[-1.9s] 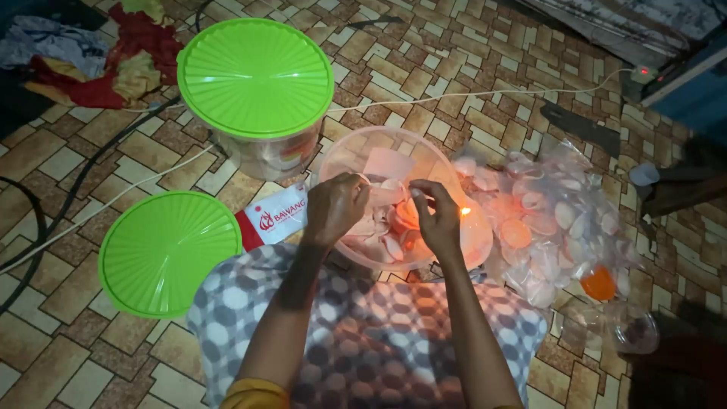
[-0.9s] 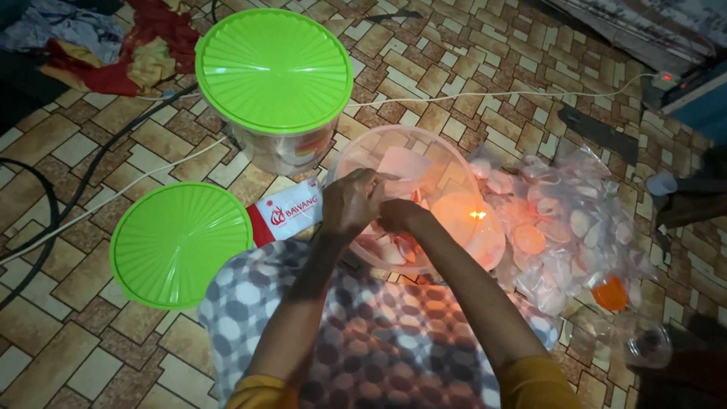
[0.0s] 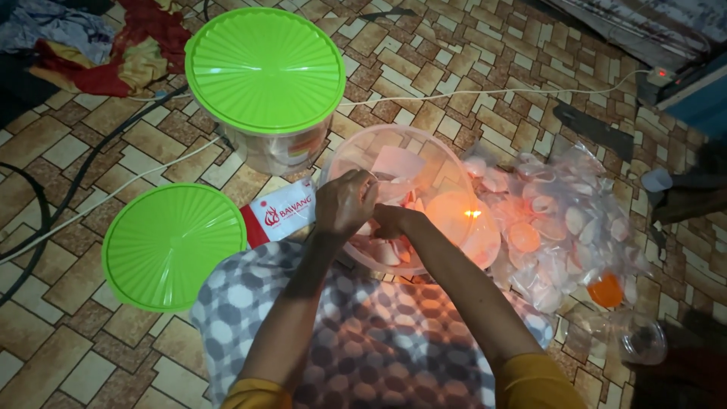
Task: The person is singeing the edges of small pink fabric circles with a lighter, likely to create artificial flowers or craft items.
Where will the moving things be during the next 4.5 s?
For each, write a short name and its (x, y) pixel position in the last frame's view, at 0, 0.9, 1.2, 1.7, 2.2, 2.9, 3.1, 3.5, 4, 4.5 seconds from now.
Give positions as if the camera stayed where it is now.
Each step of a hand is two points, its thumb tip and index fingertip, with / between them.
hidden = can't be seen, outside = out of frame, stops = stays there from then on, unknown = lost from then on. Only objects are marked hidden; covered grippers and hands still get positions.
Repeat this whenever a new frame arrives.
small clear plastic bag: (389, 192) (387, 189) (386, 188) (388, 193) (388, 194) (393, 201) stops
round pale pink chip: hidden hidden hidden (410, 207) (422, 196) (402, 208) (400, 211) (395, 207) hidden hidden
left hand: (377, 186)/(370, 188) (376, 187)/(371, 186) (375, 186)/(370, 188) (377, 186)/(371, 188) (375, 187)/(370, 188) (386, 198)/(378, 195) (386, 203)/(380, 199) (383, 198)/(377, 195) stops
right hand: (368, 238)/(375, 225) (390, 229)/(379, 217) (377, 209)/(374, 204) (424, 208)/(419, 193) (438, 193)/(440, 187) (419, 203)/(418, 198) (413, 206)/(413, 200) (410, 206)/(414, 185) (407, 212)/(410, 189) (411, 208)/(414, 190)

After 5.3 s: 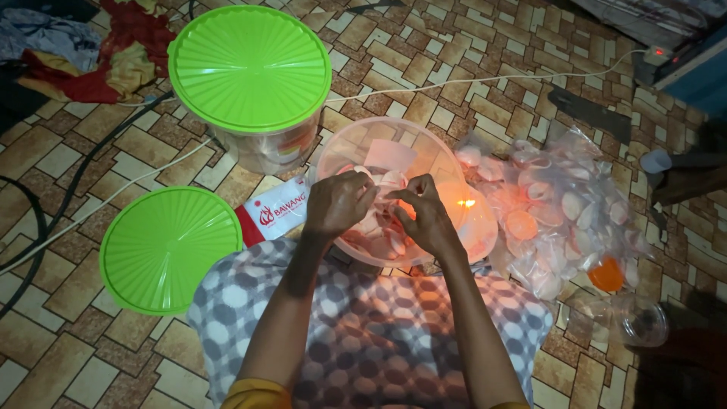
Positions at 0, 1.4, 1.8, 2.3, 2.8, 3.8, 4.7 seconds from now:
right hand: (400, 209)/(388, 196) (401, 207)/(400, 201) (410, 195)/(407, 191) (411, 189)/(406, 199) (384, 232)/(384, 223) (378, 247)/(383, 238) (378, 238)/(380, 231)

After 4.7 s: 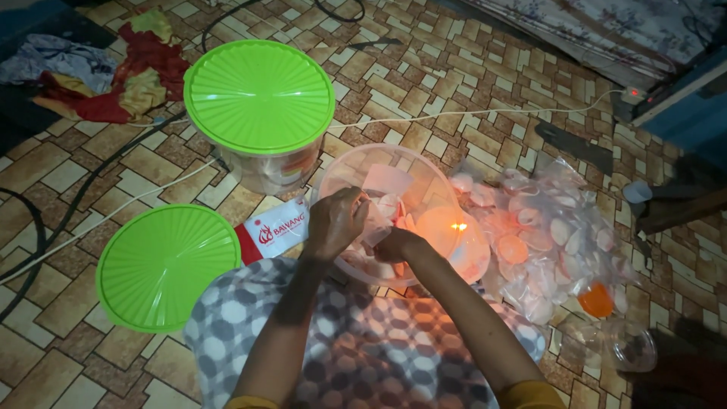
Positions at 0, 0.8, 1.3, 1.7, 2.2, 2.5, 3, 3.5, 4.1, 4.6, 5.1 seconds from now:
round pale pink chip: hidden (406, 237) (387, 211) (381, 222) (381, 221) hidden hidden hidden hidden hidden hidden
left hand: (368, 205)/(364, 203) (369, 205)/(363, 203) (368, 206)/(362, 204) (369, 206)/(363, 205) (373, 209)/(368, 207) (372, 213)/(368, 208) (373, 229)/(376, 213) (369, 227)/(375, 225) (371, 230)/(363, 229) (373, 234)/(370, 230) (372, 235)/(364, 230)
right hand: (375, 259)/(378, 253) (417, 235)/(413, 231) (407, 216)/(402, 210) (398, 223)/(391, 218) (392, 228)/(386, 222) (396, 227)/(391, 220) (413, 221)/(409, 213) (415, 218)/(411, 212) (406, 214)/(407, 202) (407, 220)/(405, 211) (408, 215)/(403, 212)

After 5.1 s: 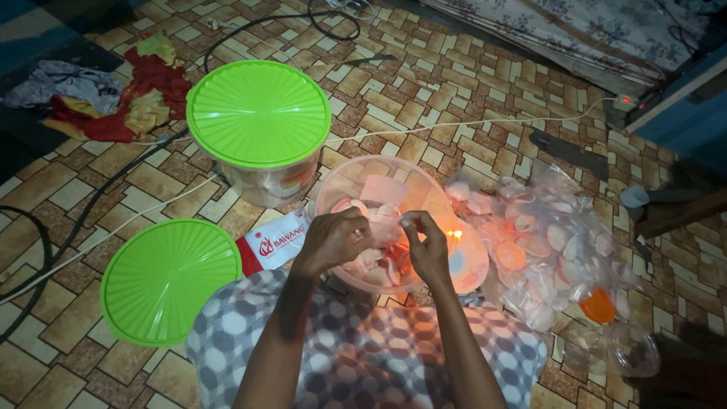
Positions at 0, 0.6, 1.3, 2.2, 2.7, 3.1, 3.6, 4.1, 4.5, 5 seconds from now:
left hand: (370, 243)/(362, 239) (369, 230)/(368, 227) (369, 233)/(369, 227) (368, 227)/(369, 223) (370, 227)/(369, 225) (368, 225)/(369, 221) (371, 226)/(371, 207) (366, 225)/(364, 213) stops

